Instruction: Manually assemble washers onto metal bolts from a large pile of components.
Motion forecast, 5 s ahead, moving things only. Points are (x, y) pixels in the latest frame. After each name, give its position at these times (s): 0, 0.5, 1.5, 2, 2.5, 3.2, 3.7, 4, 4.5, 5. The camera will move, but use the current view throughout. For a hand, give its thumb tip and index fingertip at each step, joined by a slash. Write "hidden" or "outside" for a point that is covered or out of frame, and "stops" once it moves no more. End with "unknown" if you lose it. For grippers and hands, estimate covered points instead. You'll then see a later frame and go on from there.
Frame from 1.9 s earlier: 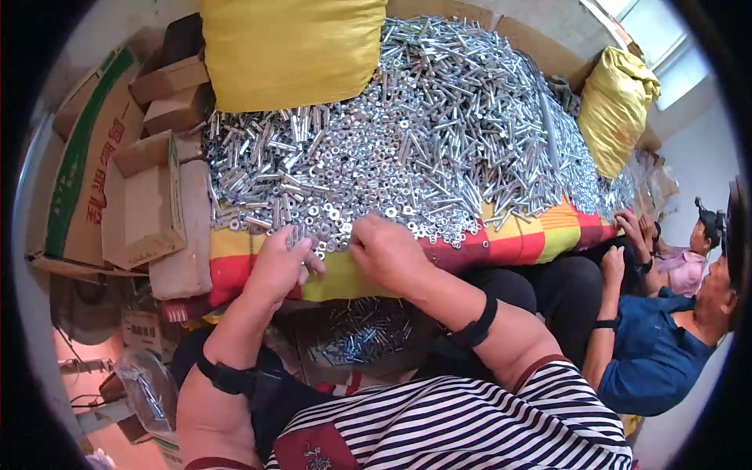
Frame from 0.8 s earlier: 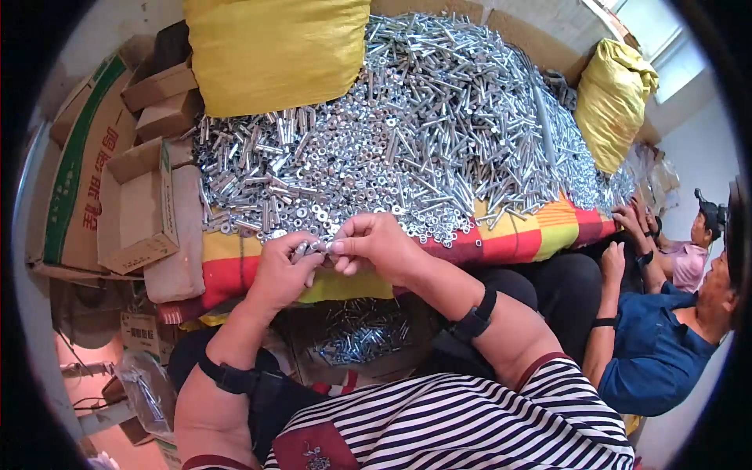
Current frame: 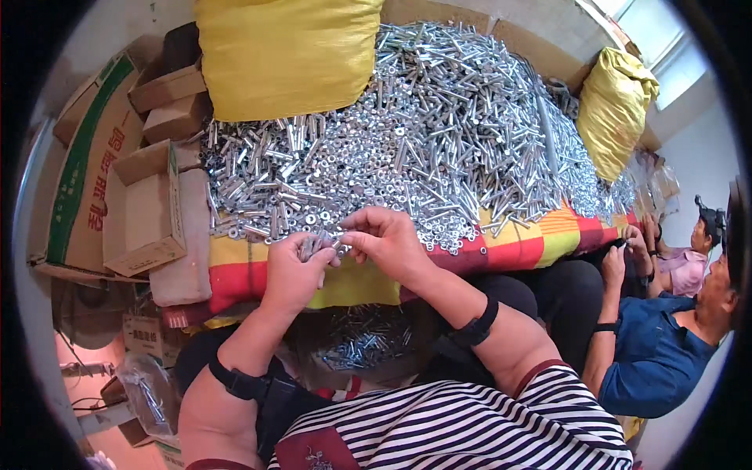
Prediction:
bunch of sleeved metal bolts: (313, 246) (326, 239) (337, 253) (325, 273) (302, 255) (314, 251) (298, 257) (288, 250) (322, 245) (338, 248)
flat metal washer: hidden hidden hidden hidden hidden hidden (329, 245) (288, 242) hidden hidden
left hand: (331, 251)/(330, 248) (340, 247)/(344, 242) (358, 260)/(357, 255) (342, 288)/(342, 288) (317, 260)/(316, 266) (328, 259)/(328, 257) (315, 266)/(319, 261) (309, 257)/(307, 254) (336, 253)/(335, 254) (354, 251)/(353, 254)
right hand: (347, 238)/(344, 232) (366, 238)/(357, 228) (376, 187)/(351, 187) (374, 244)/(376, 241) (378, 260)/(372, 255) (375, 261)/(381, 255) (333, 248)/(336, 255) (339, 262)/(344, 255) (358, 246)/(352, 234) (356, 202)/(349, 213)

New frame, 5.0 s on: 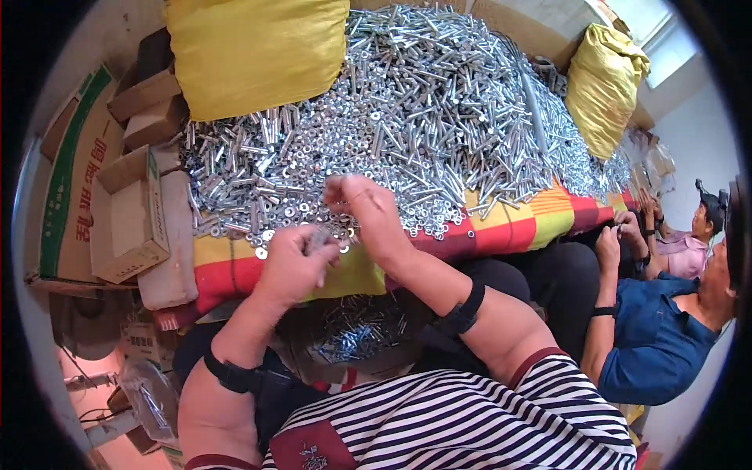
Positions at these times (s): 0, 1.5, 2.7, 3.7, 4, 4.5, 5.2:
bunch of sleeved metal bolts: (317, 240) (324, 247) (319, 235) (322, 247) (276, 225) (313, 244) (307, 243)
left hand: (334, 242)/(333, 245) (333, 256)/(335, 253) (325, 237)/(328, 248) (337, 248)/(335, 257) (292, 220)/(298, 225) (320, 246)/(321, 251) (315, 248)/(319, 253)
right hand: (332, 192)/(327, 204) (347, 240)/(350, 242) (348, 228)/(348, 223) (334, 190)/(322, 188) (359, 227)/(326, 187) (392, 189)/(337, 162) (339, 242)/(332, 230)

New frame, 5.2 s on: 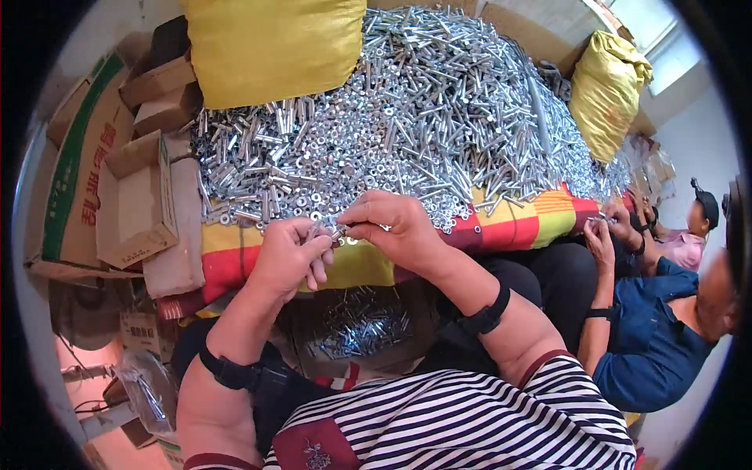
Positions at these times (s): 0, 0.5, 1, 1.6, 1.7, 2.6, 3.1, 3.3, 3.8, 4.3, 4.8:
bunch of sleeved metal bolts: (320, 231) (325, 231) (325, 264) (301, 245) (305, 242) (316, 216) (321, 229) (335, 225) (337, 217) (329, 221) (321, 223)
small metal nut: hidden hidden hidden hidden hidden hidden (348, 206) (350, 215) (351, 208) (338, 209) (330, 210)
left hand: (327, 237)/(330, 243) (342, 240)/(343, 247) (333, 262)/(331, 268) (320, 241)/(321, 248) (327, 242)/(327, 247) (331, 215)/(336, 213) (332, 229)/(337, 228) (342, 228)/(346, 233) (346, 220)/(349, 228) (326, 222)/(333, 233) (322, 219)/(325, 228)
right hand: (352, 231)/(345, 219) (349, 209)/(350, 220) (355, 218)/(349, 213) (359, 246)/(357, 236) (360, 244)/(359, 236) (359, 186)/(368, 185) (353, 209)/(355, 204) (359, 216)/(356, 209) (361, 211)/(358, 207) (349, 217)/(342, 205) (336, 211)/(339, 212)

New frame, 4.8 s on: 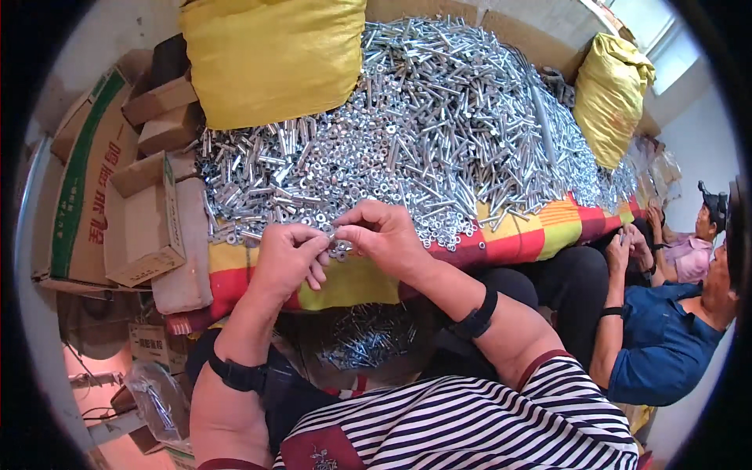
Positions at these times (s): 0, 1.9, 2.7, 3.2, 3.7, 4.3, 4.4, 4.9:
handful of metal sleeves and bolts: hidden hidden (337, 237) (326, 239) (317, 237) (318, 209) (314, 211) (312, 218)
silver bolt: hidden (358, 189) (351, 240) (337, 241) hidden hidden hidden hidden
silver bolt: hidden hidden hidden hidden hidden (359, 188) (362, 187) (322, 221)
left hand: (326, 240)/(330, 249) (306, 209)/(309, 198) (326, 220)/(327, 231) (312, 220)/(318, 235) (307, 215)/(320, 220) (323, 214)/(320, 207) (321, 214)/(319, 206) (309, 198)/(314, 205)
right hand: (340, 233)/(343, 233) (372, 187)/(383, 183) (361, 250)/(364, 237) (358, 265)/(348, 244) (345, 216)/(355, 211) (380, 189)/(380, 174) (381, 189)/(378, 186) (342, 221)/(345, 222)

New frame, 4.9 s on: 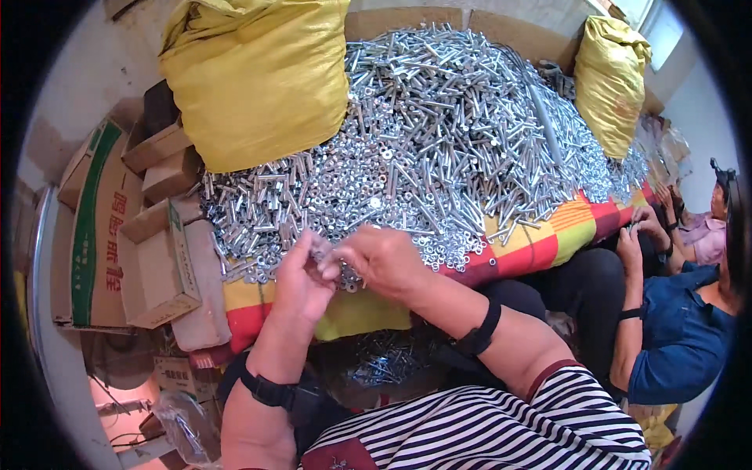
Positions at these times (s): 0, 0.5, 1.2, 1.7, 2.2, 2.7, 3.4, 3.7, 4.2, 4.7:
handful of metal sleeves and bolts: (318, 253) (323, 257) (328, 262) (325, 256) (321, 249) (310, 246) (306, 227) (313, 243) stops
silver bolt: hidden hidden hidden hidden (359, 231) (342, 247) hidden hidden hidden hidden
silver bolt: hidden hidden hidden hidden hidden hidden hidden (369, 208) (361, 222) hidden
left hand: (314, 234)/(320, 240) (348, 264)/(346, 252) (328, 240)/(338, 244) (320, 245)/(312, 236) (339, 248)/(343, 242) (333, 242)/(335, 243) (314, 230)/(304, 223) (338, 247)/(330, 242) (342, 240)/(341, 238) (340, 240)/(343, 244)
right hand: (348, 253)/(352, 253) (369, 225)/(375, 220) (360, 249)/(361, 227) (387, 195)/(397, 194) (379, 221)/(376, 222) (355, 248)/(357, 253) (392, 205)/(390, 201) (385, 199)/(387, 196) (379, 205)/(378, 205) (418, 227)/(422, 227)

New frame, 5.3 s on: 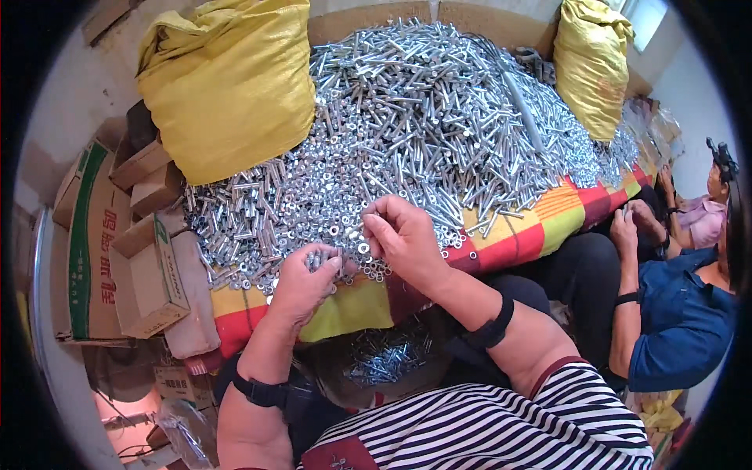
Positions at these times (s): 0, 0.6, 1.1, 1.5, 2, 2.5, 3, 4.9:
handful of metal sleeves and bolts: (317, 258) (303, 276) (280, 261) (301, 269) (304, 281) (270, 265) (271, 256) (285, 261)
silver bolt: hidden hidden (325, 241) (335, 249) (310, 283) hidden hidden hidden
left hand: (339, 260)/(342, 255) (309, 257)/(312, 265) (281, 247)/(296, 253) (317, 259)/(328, 271) (304, 261)/(310, 268) (279, 266)/(270, 260) (275, 262)/(265, 253) (304, 259)/(305, 257)
right hand: (368, 220)/(369, 223) (319, 283)/(333, 283) (344, 239)/(346, 244) (349, 223)/(350, 232) (312, 294)/(323, 289) (361, 201)/(373, 199) (334, 243)/(337, 234) (323, 238)/(328, 254)

